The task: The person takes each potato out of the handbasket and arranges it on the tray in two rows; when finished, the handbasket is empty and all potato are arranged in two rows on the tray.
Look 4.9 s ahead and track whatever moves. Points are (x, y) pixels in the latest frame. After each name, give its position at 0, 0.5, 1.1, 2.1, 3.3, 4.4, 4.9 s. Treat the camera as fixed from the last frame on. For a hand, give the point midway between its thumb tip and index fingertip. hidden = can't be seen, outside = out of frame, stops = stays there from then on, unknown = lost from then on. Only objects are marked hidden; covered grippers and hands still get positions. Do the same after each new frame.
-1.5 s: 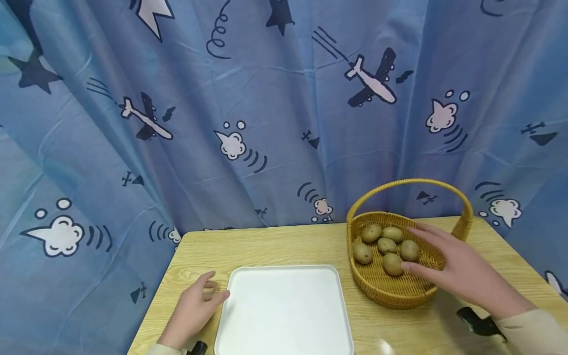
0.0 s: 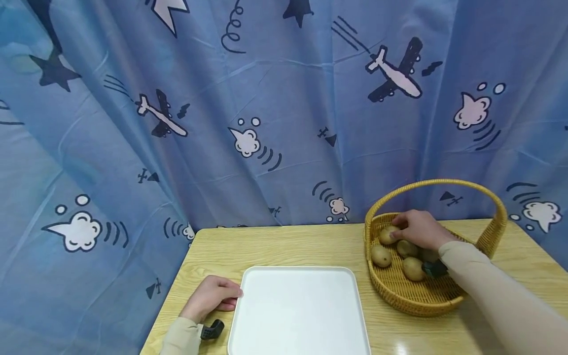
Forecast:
brown potato: (389, 236) (388, 236) (388, 238) (379, 256) (269, 279) (266, 284) (267, 284)
right hand: (399, 229) (395, 230) (395, 235) (386, 253) (276, 277) (275, 282) (275, 283)

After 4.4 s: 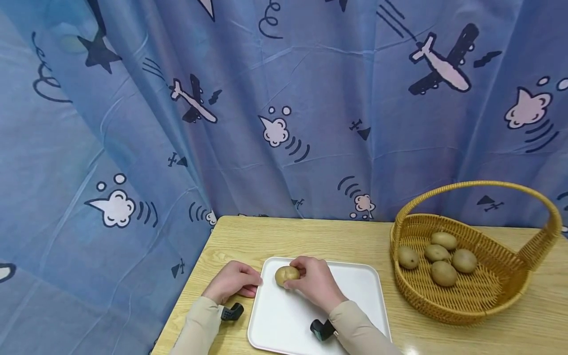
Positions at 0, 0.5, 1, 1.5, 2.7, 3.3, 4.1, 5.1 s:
brown potato with a dark spot: (407, 257) (407, 257) (407, 257) (407, 257) (409, 257) (417, 251) (355, 271) (323, 283)
right hand: (296, 275) (296, 276) (348, 282) (436, 259) (416, 258) (425, 252) (364, 274) (330, 284)

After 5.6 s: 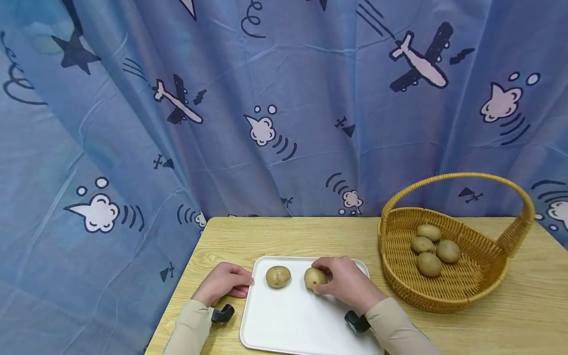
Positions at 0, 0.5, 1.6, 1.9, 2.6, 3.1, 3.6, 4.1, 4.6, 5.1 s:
right hand: (322, 280) (323, 279) (343, 274) (407, 271) (462, 244) (443, 226) (439, 230) (436, 231) (431, 228) (430, 225)

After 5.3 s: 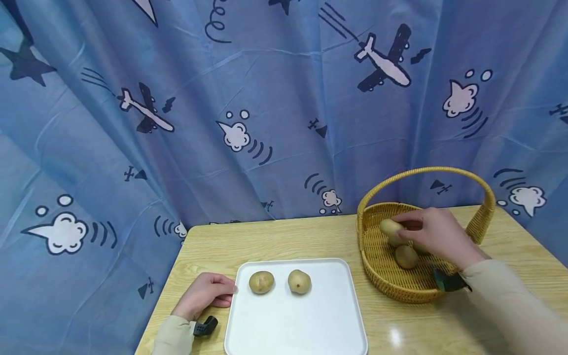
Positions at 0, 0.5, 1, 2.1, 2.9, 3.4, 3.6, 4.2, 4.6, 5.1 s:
brown potato: (390, 228) (357, 256) (331, 272) (329, 280) stops
right hand: (400, 226) (368, 256) (338, 272) (336, 278) (337, 280) (341, 281) (351, 279) (427, 251) (415, 254) (413, 255)

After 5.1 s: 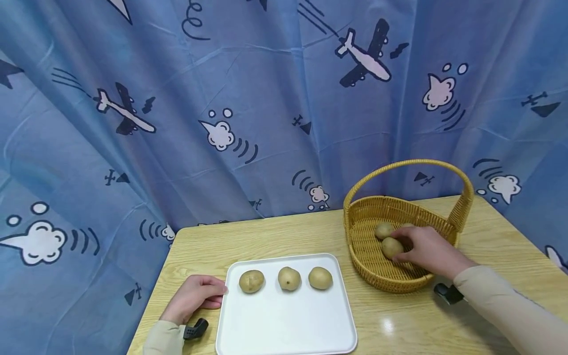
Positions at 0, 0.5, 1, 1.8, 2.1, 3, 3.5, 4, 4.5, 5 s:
brown potato: (392, 248) (392, 249) (392, 247) (313, 266) (260, 292) (244, 319) stops
right hand: (399, 247) (398, 246) (398, 245) (320, 267) (268, 293) (251, 317) (251, 317) (250, 318) (250, 317) (254, 315)

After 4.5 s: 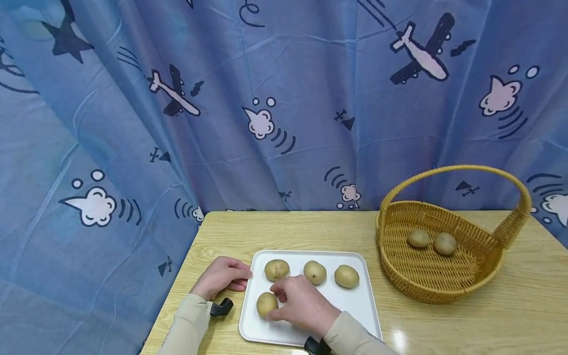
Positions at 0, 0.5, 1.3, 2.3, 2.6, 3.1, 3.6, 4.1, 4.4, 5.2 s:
brown potato: (445, 244) (445, 244) (445, 244) (445, 244) (445, 244) (446, 245) (404, 260) (337, 281) (318, 296) (311, 309)
right hand: (278, 307) (282, 304) (447, 248) (453, 240) (453, 242) (453, 244) (411, 259) (346, 281) (327, 296) (319, 311)

